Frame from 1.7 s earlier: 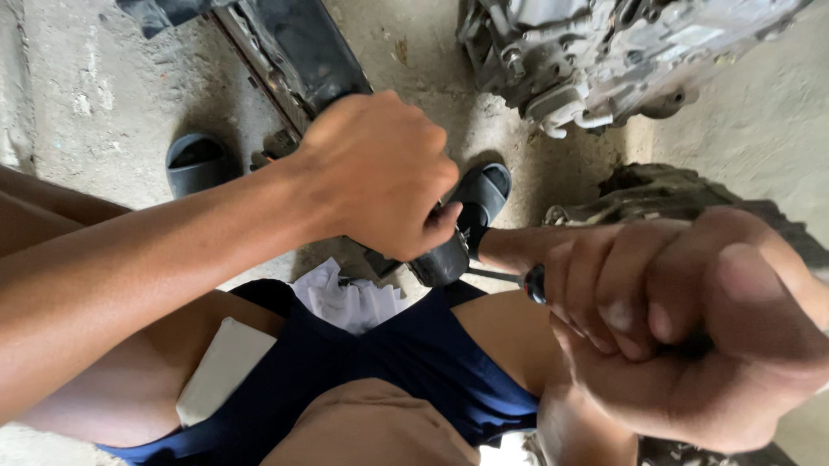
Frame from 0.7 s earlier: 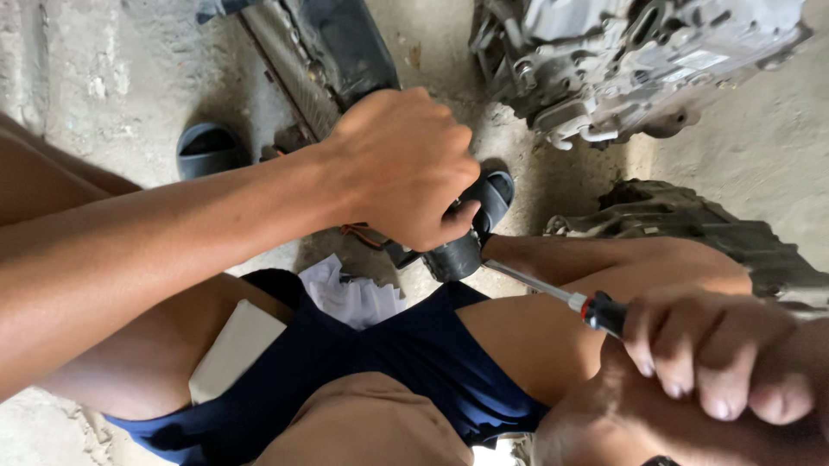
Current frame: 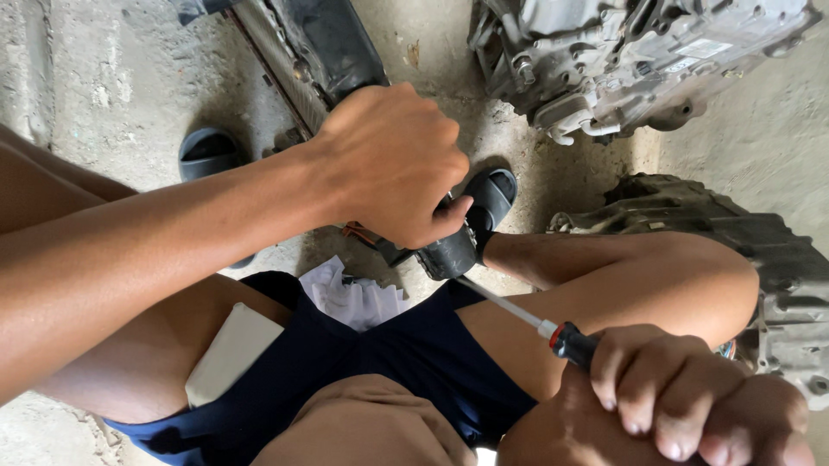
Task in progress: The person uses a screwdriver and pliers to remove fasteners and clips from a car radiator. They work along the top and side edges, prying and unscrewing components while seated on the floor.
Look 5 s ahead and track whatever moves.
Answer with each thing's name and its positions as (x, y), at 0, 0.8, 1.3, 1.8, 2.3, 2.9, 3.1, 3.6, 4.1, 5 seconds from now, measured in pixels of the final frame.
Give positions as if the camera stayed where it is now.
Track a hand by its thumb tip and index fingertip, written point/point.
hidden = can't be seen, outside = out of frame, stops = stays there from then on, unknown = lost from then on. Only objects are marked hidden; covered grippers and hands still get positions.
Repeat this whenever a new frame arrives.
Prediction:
black and red handled screwdriver: (562, 338) (576, 299) (584, 249) (572, 236) (629, 311) (567, 312) (547, 327) (537, 283) (612, 316) (583, 241)
car radiator with black tank: (341, 74) (347, 72) (341, 71) (338, 74) (348, 53) (339, 64) (342, 63) (346, 74) stops
left hand: (455, 202)/(402, 184) (464, 197)/(419, 172) (456, 199)/(397, 181) (449, 195)/(398, 183) (483, 186)/(437, 157) (454, 189)/(404, 171) (453, 188)/(406, 169) (458, 195)/(430, 167) (472, 191)/(431, 169) (454, 195)/(408, 178)
right hand: (798, 432)/(724, 438) (797, 349)/(738, 373) (741, 216)/(708, 257) (703, 189)/(678, 230) outside/(790, 360) (757, 375)/(710, 395) (753, 431)/(685, 432) (615, 262)/(628, 285) (826, 349)/(788, 374) (729, 200)/(694, 242)

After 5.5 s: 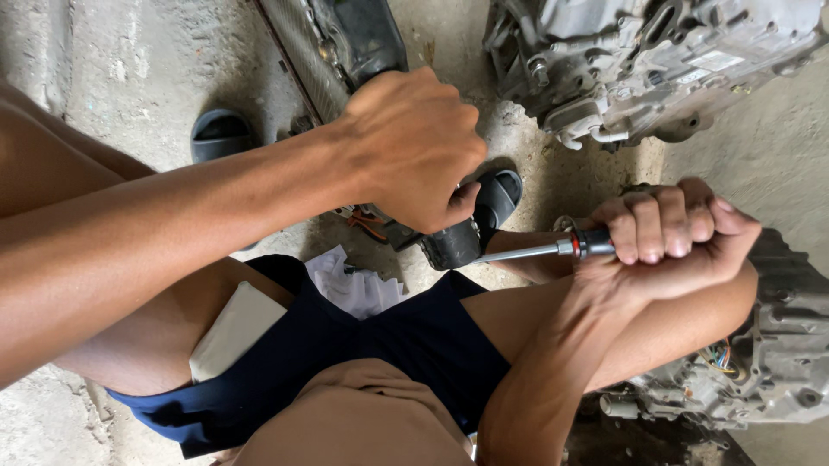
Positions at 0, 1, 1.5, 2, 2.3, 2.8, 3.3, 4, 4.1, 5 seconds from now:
black and red handled screwdriver: (582, 245) (545, 266) (559, 340) (531, 355) (544, 365) (569, 297) (579, 285) (582, 267) (581, 265) (593, 285)
left hand: (456, 190)/(410, 172) (470, 173)/(435, 149) (476, 171)/(439, 152) (477, 168)/(444, 148) (478, 170)/(447, 147) (470, 181)/(430, 156) (467, 187)/(422, 161) (462, 186)/(407, 164) (461, 186)/(403, 165) (464, 192)/(412, 166)
right hand: (737, 212)/(705, 249) (725, 271)/(686, 292) (722, 465)/(691, 452) (668, 465)/(596, 452) outside/(625, 463) (742, 337)/(699, 347) (787, 294)/(706, 315) (759, 258)/(709, 287) (750, 250)/(701, 278) (760, 292)/(708, 317)

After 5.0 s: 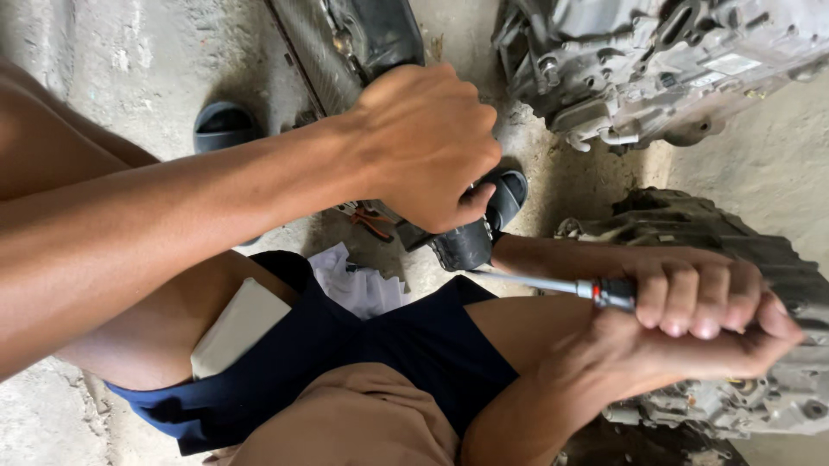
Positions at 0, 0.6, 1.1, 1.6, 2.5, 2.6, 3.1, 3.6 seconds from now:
black and red handled screwdriver: (601, 291) (596, 285) (593, 284) (591, 277) (594, 264) (610, 267) (501, 266) (591, 280)
left hand: (473, 193)/(420, 166) (468, 195)/(425, 170) (466, 191)/(413, 169) (471, 191)/(415, 167) (463, 199)/(397, 173) (463, 198)/(398, 173) (465, 200)/(405, 172) (469, 204)/(414, 176)
right hand: (775, 303)/(721, 327) (780, 291)/(718, 315) (790, 293)/(718, 316) (773, 277)/(706, 306) (737, 251)/(700, 283) (745, 257)/(711, 284) (668, 228)/(658, 273) (716, 262)/(681, 294)

